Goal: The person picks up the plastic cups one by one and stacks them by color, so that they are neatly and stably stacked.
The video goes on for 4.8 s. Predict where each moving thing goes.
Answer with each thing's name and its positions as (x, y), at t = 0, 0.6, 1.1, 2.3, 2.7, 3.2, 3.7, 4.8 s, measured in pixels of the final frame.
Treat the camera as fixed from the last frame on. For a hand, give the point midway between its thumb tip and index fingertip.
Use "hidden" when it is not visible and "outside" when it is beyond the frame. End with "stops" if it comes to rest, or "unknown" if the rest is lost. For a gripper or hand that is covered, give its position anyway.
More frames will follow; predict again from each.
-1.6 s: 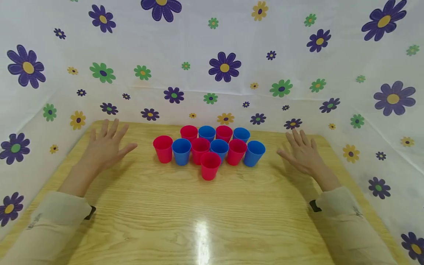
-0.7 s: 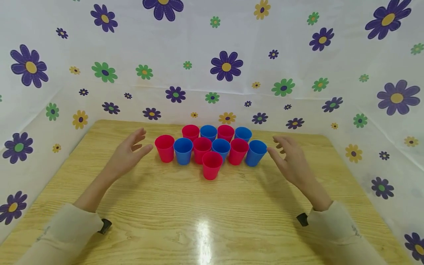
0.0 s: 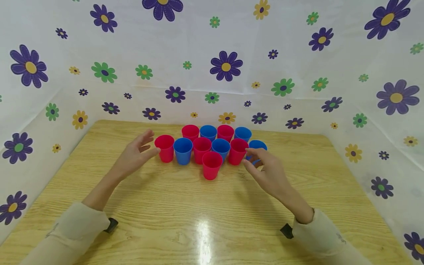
red plastic cup: (165, 149) (165, 149) (165, 149) (158, 156) (158, 161) (157, 165) (157, 166) (158, 171)
red plastic cup: (212, 166) (212, 166) (212, 166) (210, 167) (208, 171) (202, 168) (187, 155) (155, 146)
left hand: (159, 139) (166, 142) (167, 141) (164, 149) (163, 154) (163, 158) stops
right hand: (244, 157) (225, 162) (217, 161) (213, 161) (211, 167) (206, 164) (188, 148) (158, 138)

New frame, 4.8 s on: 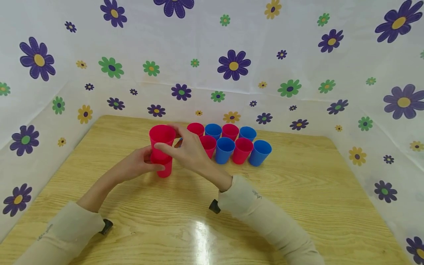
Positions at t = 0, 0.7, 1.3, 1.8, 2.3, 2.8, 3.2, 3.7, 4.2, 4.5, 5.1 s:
red plastic cup: (162, 143) (160, 150) (161, 154) stops
right hand: (164, 135) (162, 146) (179, 143) (215, 140) (246, 137) (256, 140) (251, 143) (247, 145) (245, 146) (244, 146) (247, 143)

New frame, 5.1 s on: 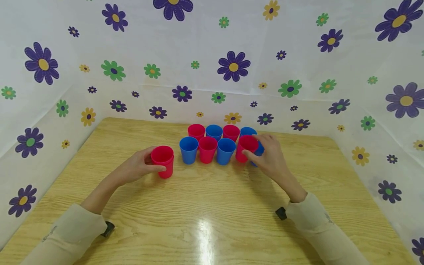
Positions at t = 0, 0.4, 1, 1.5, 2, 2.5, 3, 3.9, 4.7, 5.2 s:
red plastic cup: (246, 149) (250, 148) (248, 157) (237, 160) (221, 160) (203, 159) (186, 157) (175, 140) (161, 143) (160, 149)
right hand: (248, 144) (251, 143) (249, 151) (238, 153) (221, 152) (205, 151) (187, 147) (176, 129) (163, 134) (163, 141)

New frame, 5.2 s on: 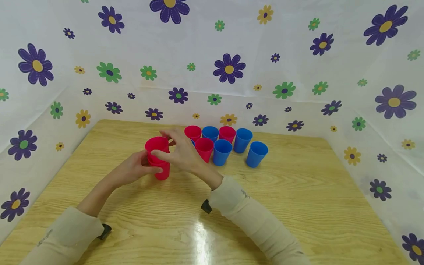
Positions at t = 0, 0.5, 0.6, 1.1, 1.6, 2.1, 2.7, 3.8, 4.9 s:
right hand: (160, 142) (169, 142) (171, 141) (187, 137) (207, 132) (222, 128) (235, 125) (226, 130) (227, 127)

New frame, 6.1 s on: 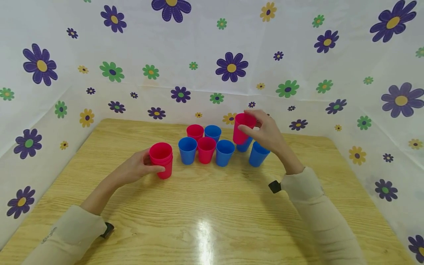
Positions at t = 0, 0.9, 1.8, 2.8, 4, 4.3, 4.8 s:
red plastic cup: (243, 129) (235, 155) (203, 151) (183, 140) (158, 139) (159, 146) (160, 149)
right hand: (242, 120) (232, 147) (200, 143) (181, 130) (156, 130) (157, 137) (178, 135)

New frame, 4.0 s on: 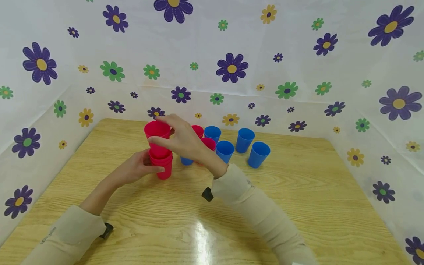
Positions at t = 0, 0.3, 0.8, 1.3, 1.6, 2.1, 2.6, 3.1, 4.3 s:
red plastic cup: (158, 139) (159, 146) (160, 149) (161, 149) (160, 149) (160, 149) (160, 149) (160, 149) hidden
right hand: (157, 130) (157, 137) (178, 136) (201, 134) (210, 136) (212, 141) (210, 143) (209, 144) (206, 144)

